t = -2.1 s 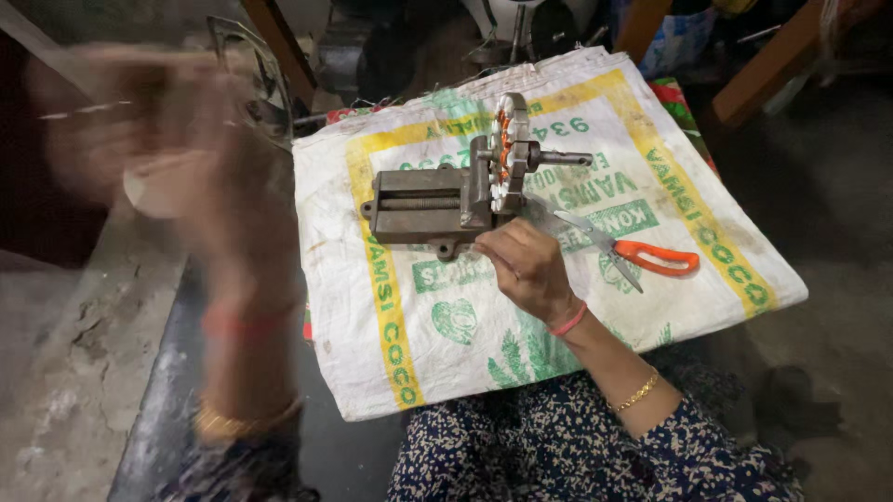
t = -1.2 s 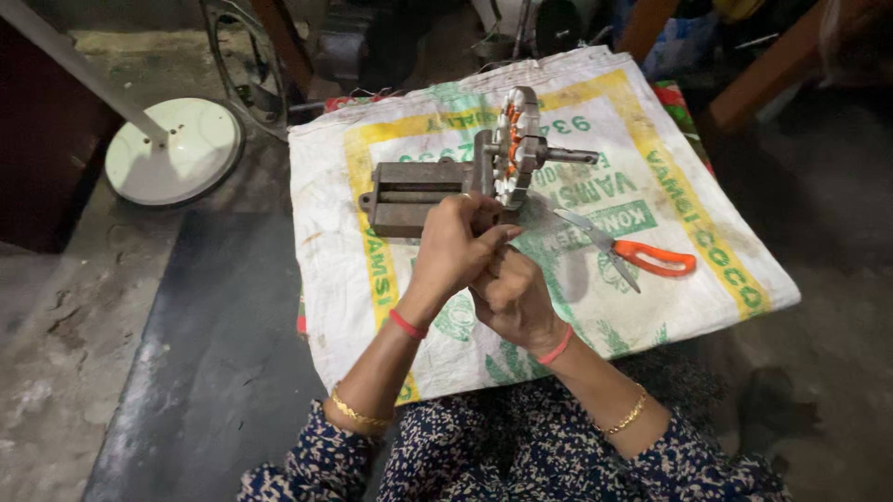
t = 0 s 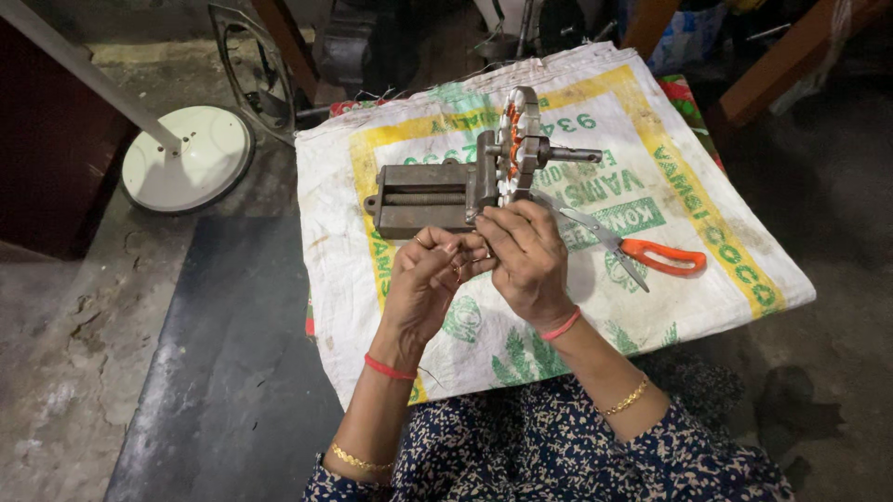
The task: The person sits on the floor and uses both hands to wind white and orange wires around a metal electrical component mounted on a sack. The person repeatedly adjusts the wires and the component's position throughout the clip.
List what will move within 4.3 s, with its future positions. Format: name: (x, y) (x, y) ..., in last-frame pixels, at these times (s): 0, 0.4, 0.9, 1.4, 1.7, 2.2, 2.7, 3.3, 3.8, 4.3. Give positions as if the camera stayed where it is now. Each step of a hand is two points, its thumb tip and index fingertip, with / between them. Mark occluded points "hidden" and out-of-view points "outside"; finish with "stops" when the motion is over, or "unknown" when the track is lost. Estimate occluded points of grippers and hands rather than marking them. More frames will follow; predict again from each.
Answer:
thin wire strand: (465, 251) (478, 227) (507, 222) (504, 224) (524, 211) (533, 197) (509, 173) (472, 188) (470, 225) (494, 220)
left hand: (451, 249)/(453, 249) (468, 241)/(483, 212) (497, 223)/(521, 198) (489, 210)/(500, 183) (494, 211)/(506, 188) (509, 206)/(508, 182) (496, 167)/(505, 167) (448, 176)/(446, 193) (459, 239)/(461, 261) (490, 209)/(509, 206)
right hand: (498, 240)/(484, 216) (499, 242)/(489, 228) (512, 240)/(509, 229) (515, 234)/(514, 227) (545, 222)/(540, 215) (554, 192)/(555, 190) (544, 179)/(546, 173) (545, 186)/(549, 178) (492, 241)/(477, 213) (494, 240)/(493, 230)

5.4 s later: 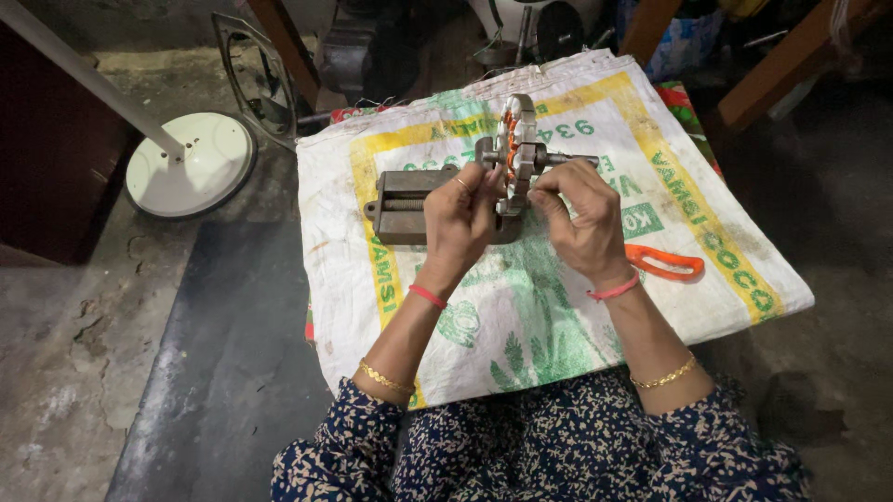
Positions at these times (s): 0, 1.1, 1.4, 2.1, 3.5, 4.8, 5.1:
thin wire strand: (513, 185) (469, 210) (468, 248) (494, 232) (463, 179) (455, 230) (459, 236)
left hand: (494, 176)/(490, 188) (455, 203)/(456, 228) (470, 265)/(464, 284) (480, 235)/(489, 225) (440, 173)/(435, 192) (453, 234)/(448, 254) (458, 240)/(451, 257)
right hand: (534, 191)/(543, 190) (494, 225)/(492, 202) (481, 241)/(477, 221) (499, 246)/(499, 237) (535, 175)/(534, 169) (471, 245)/(462, 218) (473, 246)/(463, 217)

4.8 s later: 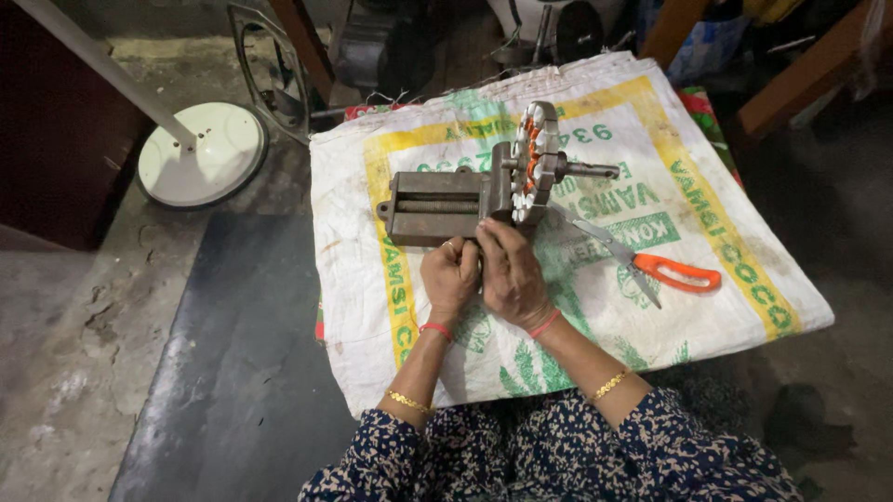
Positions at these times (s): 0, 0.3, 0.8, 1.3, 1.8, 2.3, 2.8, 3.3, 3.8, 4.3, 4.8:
thin wire strand: (473, 237) (477, 243) (476, 245) (488, 231) (498, 225) (496, 236) (517, 228) (540, 208) (532, 191) (517, 180) (489, 185)
left hand: (469, 240)/(464, 259) (475, 246)/(467, 262) (473, 250)/(469, 262) (496, 230)/(482, 219) (478, 228)/(492, 207) (483, 268)/(489, 262) (498, 247)/(515, 227) (496, 221)/(511, 209) (498, 195)/(503, 187) (501, 174)/(503, 184) (474, 181)/(476, 189)
right hand: (489, 253)/(482, 226) (491, 253)/(483, 225) (486, 251)/(486, 228) (485, 269)/(481, 247) (524, 263)/(512, 237) (503, 240)/(506, 223) (520, 253)/(519, 242) (561, 206)/(568, 208) (557, 197)/(566, 196) (560, 190)/(567, 183) (562, 182)/(568, 179)

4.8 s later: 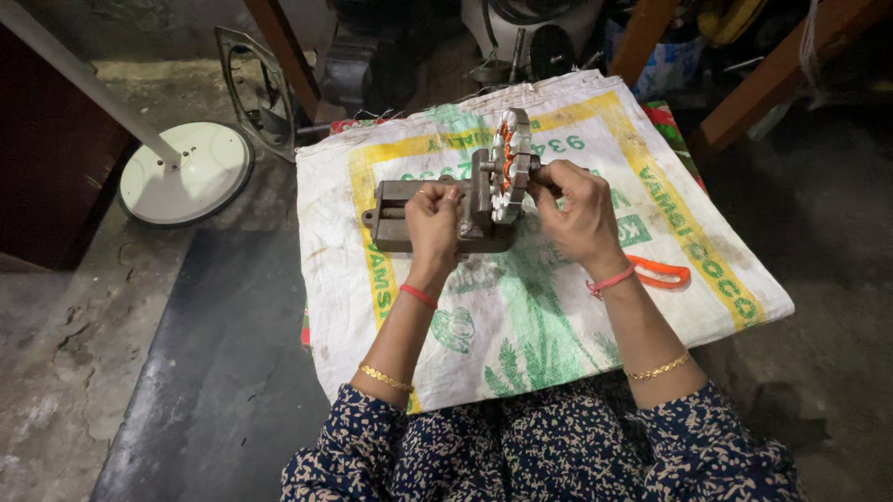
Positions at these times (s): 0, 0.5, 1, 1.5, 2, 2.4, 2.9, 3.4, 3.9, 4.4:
thin wire strand: (470, 191) (457, 235) (465, 233) (503, 220) (513, 214) (516, 201) (502, 186) (485, 179) (477, 187) (473, 232)
left hand: (456, 188)/(458, 195) (442, 237)/(442, 248) (459, 223)/(466, 220) (474, 231)/(490, 220) (492, 212)/(499, 205) (500, 202)/(499, 198) (491, 181)/(491, 191) (479, 176)/(475, 193) (468, 180)/(445, 201) (467, 246)/(456, 269)
right hand: (538, 185)/(543, 183) (476, 243)/(473, 212) (481, 245)/(478, 236) (519, 225)/(519, 221) (531, 216)/(532, 211) (534, 205)/(538, 199) (532, 190)/(538, 189) (536, 182)/(536, 181) (546, 194)/(546, 181) (485, 242)/(478, 220)

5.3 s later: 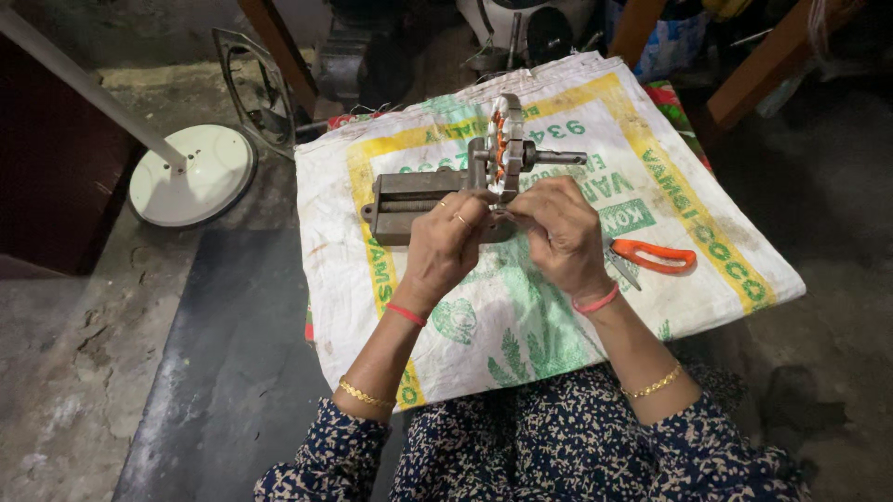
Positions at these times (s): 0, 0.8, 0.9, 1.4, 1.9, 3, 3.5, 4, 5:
thin wire strand: (498, 209) (507, 210) (509, 205) (495, 178) (465, 178) (456, 233) (467, 233) (470, 237) (463, 229)
left hand: (489, 217)/(489, 209) (490, 223)/(487, 219) (488, 216)/(488, 207) (482, 174)/(480, 190) (451, 175)/(442, 194) (447, 226)/(437, 244) (458, 240)/(463, 230) (467, 250)/(469, 234) (468, 257)/(462, 232)
right hand: (521, 215)/(515, 205) (535, 209)/(524, 203) (530, 201)/(526, 196) (526, 178)/(534, 178) (541, 173)/(539, 167) (480, 246)/(469, 238) (478, 243)/(472, 240) (485, 258)/(475, 242) (474, 258)/(468, 240)

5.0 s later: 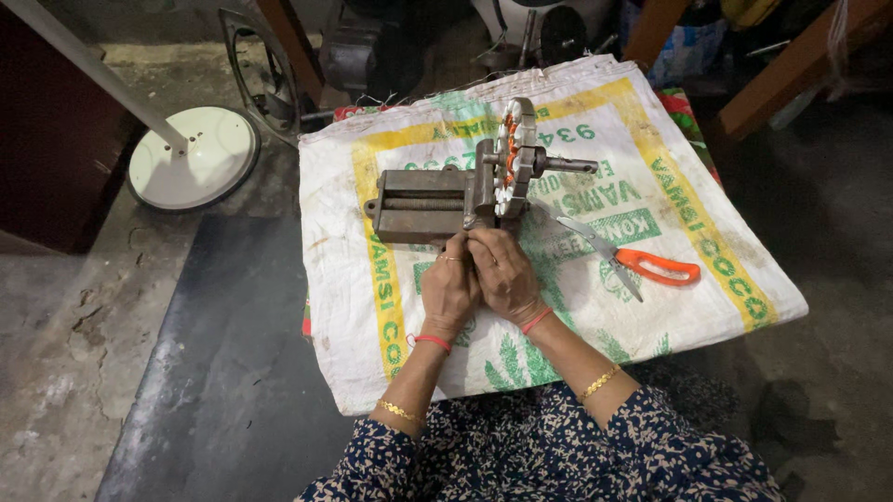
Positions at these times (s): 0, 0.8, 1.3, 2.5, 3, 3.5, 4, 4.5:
thin wire strand: (467, 229) (467, 229) (469, 230) (472, 233) (468, 225) (464, 248) (451, 257) (492, 221)
left hand: (471, 257)/(466, 232) (473, 252)/(469, 233) (474, 256)/(469, 232) (477, 253)/(470, 239) (471, 250)/(465, 237) (435, 283)/(440, 272) (434, 296)/(437, 283) (496, 212)/(491, 209)
right hand: (477, 258)/(471, 240) (477, 257)/(472, 238) (479, 259)/(473, 240) (480, 258)/(475, 240) (477, 254)/(472, 234) (489, 250)/(495, 219) (481, 243)/(474, 232) (476, 264)/(471, 252)

